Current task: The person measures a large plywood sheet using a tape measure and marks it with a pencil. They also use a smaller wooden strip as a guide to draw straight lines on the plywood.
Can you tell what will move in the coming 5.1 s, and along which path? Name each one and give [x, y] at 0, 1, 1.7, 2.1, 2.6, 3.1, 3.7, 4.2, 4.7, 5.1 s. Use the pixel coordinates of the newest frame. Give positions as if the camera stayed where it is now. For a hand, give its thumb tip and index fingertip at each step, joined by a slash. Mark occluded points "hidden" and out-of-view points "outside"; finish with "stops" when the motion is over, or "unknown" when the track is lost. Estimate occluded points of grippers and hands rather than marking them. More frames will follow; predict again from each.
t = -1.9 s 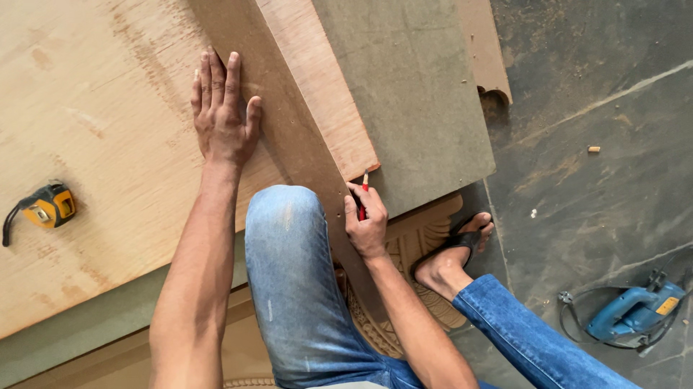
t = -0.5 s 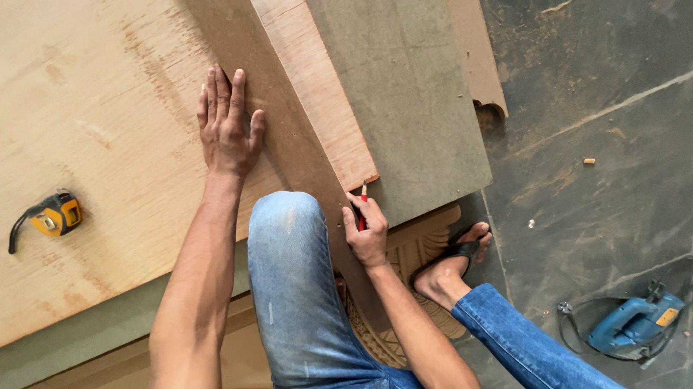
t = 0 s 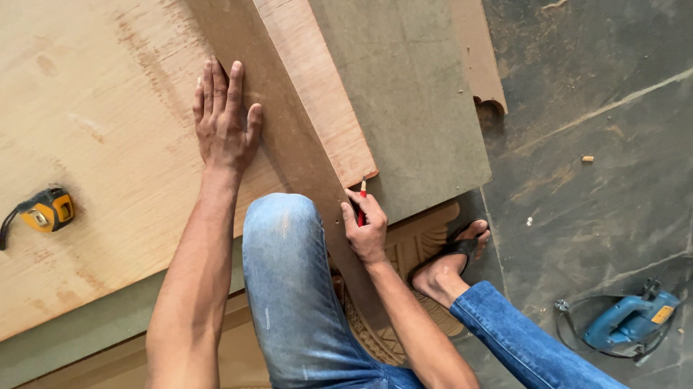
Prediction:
long brown wooden strip: [281, 113] [282, 115] [284, 112] [281, 112] [274, 102] [274, 100] [278, 96] [279, 95] [278, 97] [281, 107]
red pencil: [362, 202] [362, 201] [363, 199] [363, 198] [401, 169] [326, 40] [279, 24] [279, 18] [292, 42] [349, 163]
left hand: [258, 102]/[236, 65] [258, 103]/[236, 64] [257, 103]/[236, 64] [256, 103]/[235, 63] [262, 81]/[242, 59] [267, 72]/[256, 25] [270, 73]/[259, 28] [271, 74]/[259, 29] [269, 72]/[257, 25] [266, 69]/[258, 26]
right hand: [344, 204]/[348, 190] [345, 203]/[348, 190] [344, 202]/[349, 190] [344, 202]/[348, 191] [404, 177]/[393, 146] [310, 38]/[303, 26] [278, 24]/outside [275, 21]/outside [282, 39]/[267, 20] [340, 162]/[331, 150]

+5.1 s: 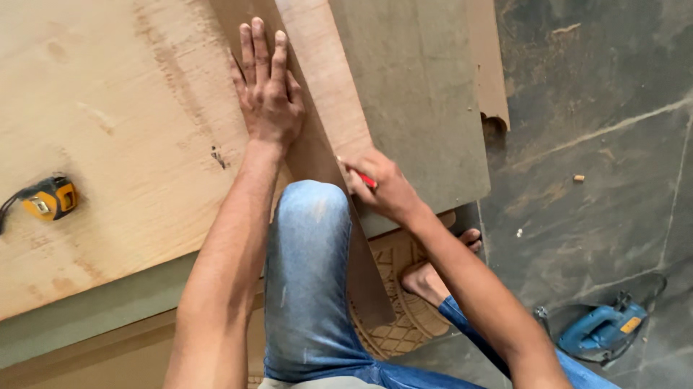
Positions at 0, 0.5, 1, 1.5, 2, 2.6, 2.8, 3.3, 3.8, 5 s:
red pencil: [362, 175] [368, 205] [375, 216] [317, 58] [318, 50] [370, 199] [350, 146] outside [366, 194] [336, 102]
right hand: [353, 174]/[345, 161] [363, 207]/[353, 184] [370, 213]/[358, 195] [311, 57]/[295, 32] [307, 50]/[295, 39] [365, 200]/[352, 183] [341, 144]/[329, 124] outside [359, 193]/[351, 183] [324, 101]/[317, 90]

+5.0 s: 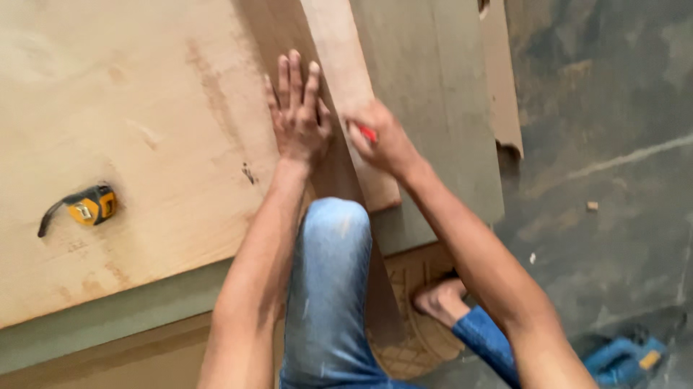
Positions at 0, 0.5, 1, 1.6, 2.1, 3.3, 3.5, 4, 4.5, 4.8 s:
long brown wooden strip: [325, 135] [329, 144] [326, 150] [393, 123] outside outside outside outside hidden hidden
red pencil: [364, 130] [405, 244] [375, 245] [457, 236] outside hidden hidden hidden hidden hidden
left hand: [317, 106]/[314, 66] [315, 103]/[310, 64] [334, 104]/[310, 69] [395, 158]/[393, 151] outside/[650, 179] outside outside outside unknown
right hand: [353, 128]/[346, 118] [395, 242]/[397, 224] [338, 267]/[375, 233] [392, 256]/[447, 217] outside unknown

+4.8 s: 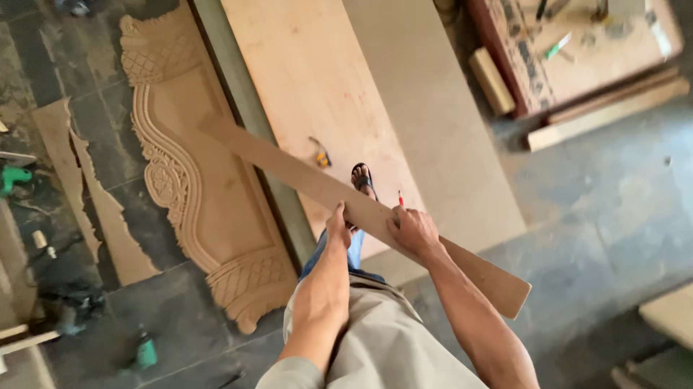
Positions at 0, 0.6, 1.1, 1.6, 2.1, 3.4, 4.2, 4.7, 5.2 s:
long brown wooden strip: [363, 212] [416, 22] outside outside outside outside outside stops
red pencil: [401, 201] outside outside hidden hidden outside outside stops
left hand: [340, 201]/[347, 204] [383, 33]/[394, 43] outside outside outside outside outside outside outside
right hand: [388, 222]/[396, 218] outside outside outside outside outside outside stops

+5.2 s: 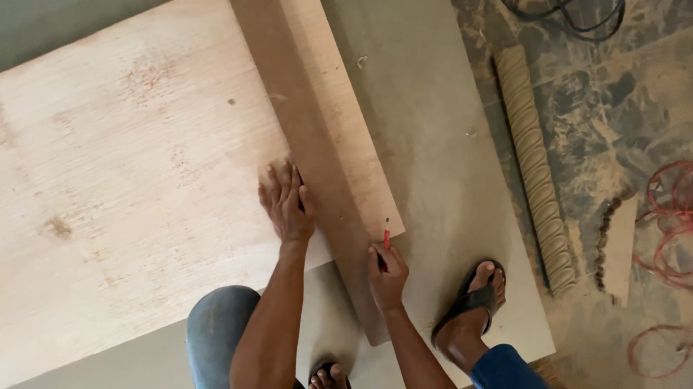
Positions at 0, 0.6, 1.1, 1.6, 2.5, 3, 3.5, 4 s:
long brown wooden strip: [305, 135] [308, 137] [316, 141] [318, 140] [319, 143] [318, 145] [317, 141] [304, 116]
red pencil: [387, 242] [388, 240] [390, 246] [392, 243] [393, 240] [403, 236] [425, 221] [425, 186]
left hand: [303, 186]/[295, 165] [303, 184]/[295, 165] [304, 183]/[294, 164] [307, 183]/[297, 164] [307, 182]/[296, 165] [306, 184]/[294, 166] [314, 121]/[299, 95] [314, 117]/[299, 90]
right hand: [372, 249]/[374, 245] [372, 246]/[373, 240] [373, 253]/[374, 246] [377, 250]/[379, 243] [376, 249]/[379, 242] [376, 247]/[389, 234] [375, 250]/[416, 219] [390, 202]/[422, 172]

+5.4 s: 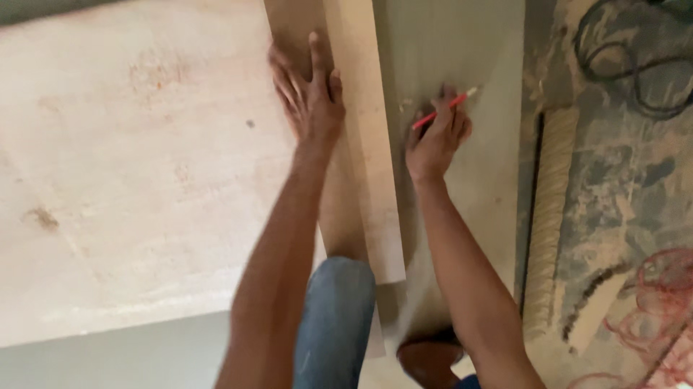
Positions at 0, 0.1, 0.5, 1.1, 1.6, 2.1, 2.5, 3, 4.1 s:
long brown wooden strip: [330, 151] [330, 155] [330, 163] [331, 164] [333, 163] [331, 163] [324, 137] [323, 117] [331, 163]
red pencil: [445, 108] [444, 111] [418, 188] [383, 221] [381, 220] [373, 187] [351, 62] [345, 18] [384, 240]
left hand: [334, 77]/[314, 40] [332, 95]/[326, 60] [332, 118]/[329, 83] [333, 119]/[327, 82] [331, 118]/[327, 80] [335, 120]/[329, 81] [335, 121]/[328, 79] [334, 125]/[327, 82] [336, 119]/[330, 79]
right hand: [422, 119]/[438, 102] [423, 116]/[446, 93] [416, 186]/[412, 175] [380, 223]/[375, 209] [375, 221]/[370, 208] [364, 183]/[362, 168] [341, 55]/[338, 35] [336, 12]/outside [375, 238]/[369, 220]

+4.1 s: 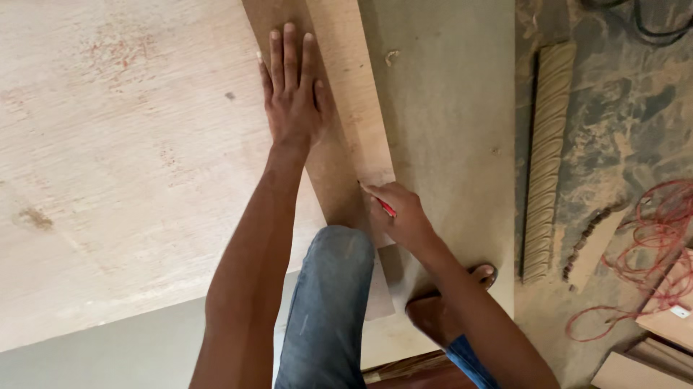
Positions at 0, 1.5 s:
long brown wooden strip: [318, 128] [310, 100]
red pencil: [380, 201] [338, 39]
right hand: [371, 199]/[364, 182] [330, 38]/[320, 13]

